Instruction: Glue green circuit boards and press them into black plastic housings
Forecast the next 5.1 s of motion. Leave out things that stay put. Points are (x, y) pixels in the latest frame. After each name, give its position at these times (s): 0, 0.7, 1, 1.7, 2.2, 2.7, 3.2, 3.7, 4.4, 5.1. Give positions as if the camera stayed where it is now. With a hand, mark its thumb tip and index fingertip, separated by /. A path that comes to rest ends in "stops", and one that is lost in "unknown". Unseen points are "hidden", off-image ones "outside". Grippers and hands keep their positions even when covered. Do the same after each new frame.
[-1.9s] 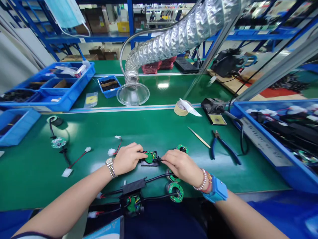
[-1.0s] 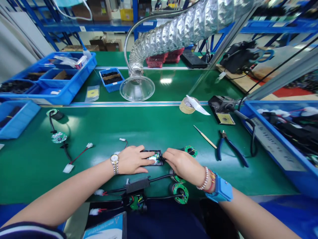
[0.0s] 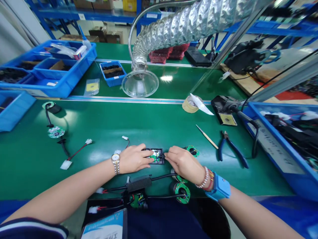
bunch of wired black housing assemblies: (139, 192) (139, 192) (139, 192) (139, 192) (139, 192) (139, 192) (139, 192) (139, 192) (147, 188) (138, 162)
left hand: (150, 166)/(152, 161) (150, 165)/(151, 161) (150, 165)/(151, 160) (139, 157)/(144, 149) (142, 154)/(143, 156) (140, 155)/(140, 158) (141, 154)/(141, 157) (140, 151)/(140, 153) (131, 187)/(132, 184) (121, 184)/(116, 160)
right hand: (165, 155)/(165, 160) (166, 155)/(168, 161) (165, 156)/(165, 158) (158, 161)/(156, 164) (159, 161)/(151, 156) (153, 163)/(148, 155) (153, 163)/(148, 156) (187, 155)/(177, 146) (178, 194)/(170, 179) unknown

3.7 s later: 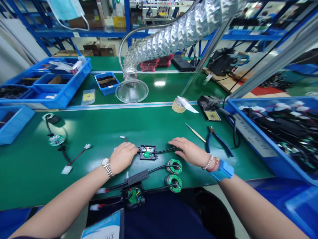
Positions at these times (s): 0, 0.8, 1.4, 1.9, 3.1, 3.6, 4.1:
bunch of wired black housing assemblies: (137, 187) (145, 182) (135, 160) hidden hidden hidden hidden
left hand: (137, 151)/(137, 152) (129, 182)/(131, 180) (121, 183)/(115, 160) unknown
right hand: (180, 150)/(170, 143) (174, 187)/(165, 174) unknown

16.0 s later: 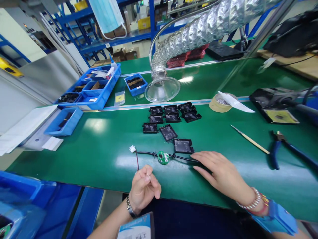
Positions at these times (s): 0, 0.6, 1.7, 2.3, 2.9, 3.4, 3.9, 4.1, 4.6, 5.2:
round green circuit board with cables: (163, 158) (172, 163) (180, 166) stops
white glue tube: (235, 102) (235, 102) (234, 101) (268, 138) (243, 177) (241, 176) (242, 178) (242, 179) (245, 187) (246, 190)
left hand: (150, 174)/(147, 175) (157, 164)/(162, 156) (176, 174)/(174, 181) (173, 170)/(169, 176) stops
right hand: (196, 165)/(191, 157) (214, 169)/(203, 166) (253, 94)/(242, 102) (277, 124)/(239, 132) (233, 171)/(205, 156) (229, 168)/(204, 155) (228, 168)/(204, 155) (227, 169)/(204, 156) (227, 176)/(205, 162) (227, 177)/(207, 164)

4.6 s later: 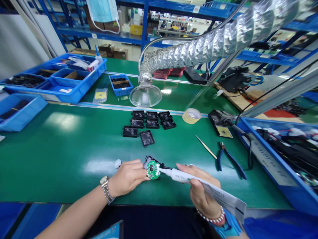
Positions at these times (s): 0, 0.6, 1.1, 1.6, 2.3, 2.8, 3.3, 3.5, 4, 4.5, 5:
white glue tube: (203, 186) (203, 189) (203, 190) (203, 194) (200, 196) (200, 190) (199, 186) (199, 188) (201, 193) stops
right hand: (192, 178)/(177, 166) (192, 179)/(178, 168) (192, 181)/(179, 168) (191, 184)/(179, 173) (190, 194)/(178, 179) unknown

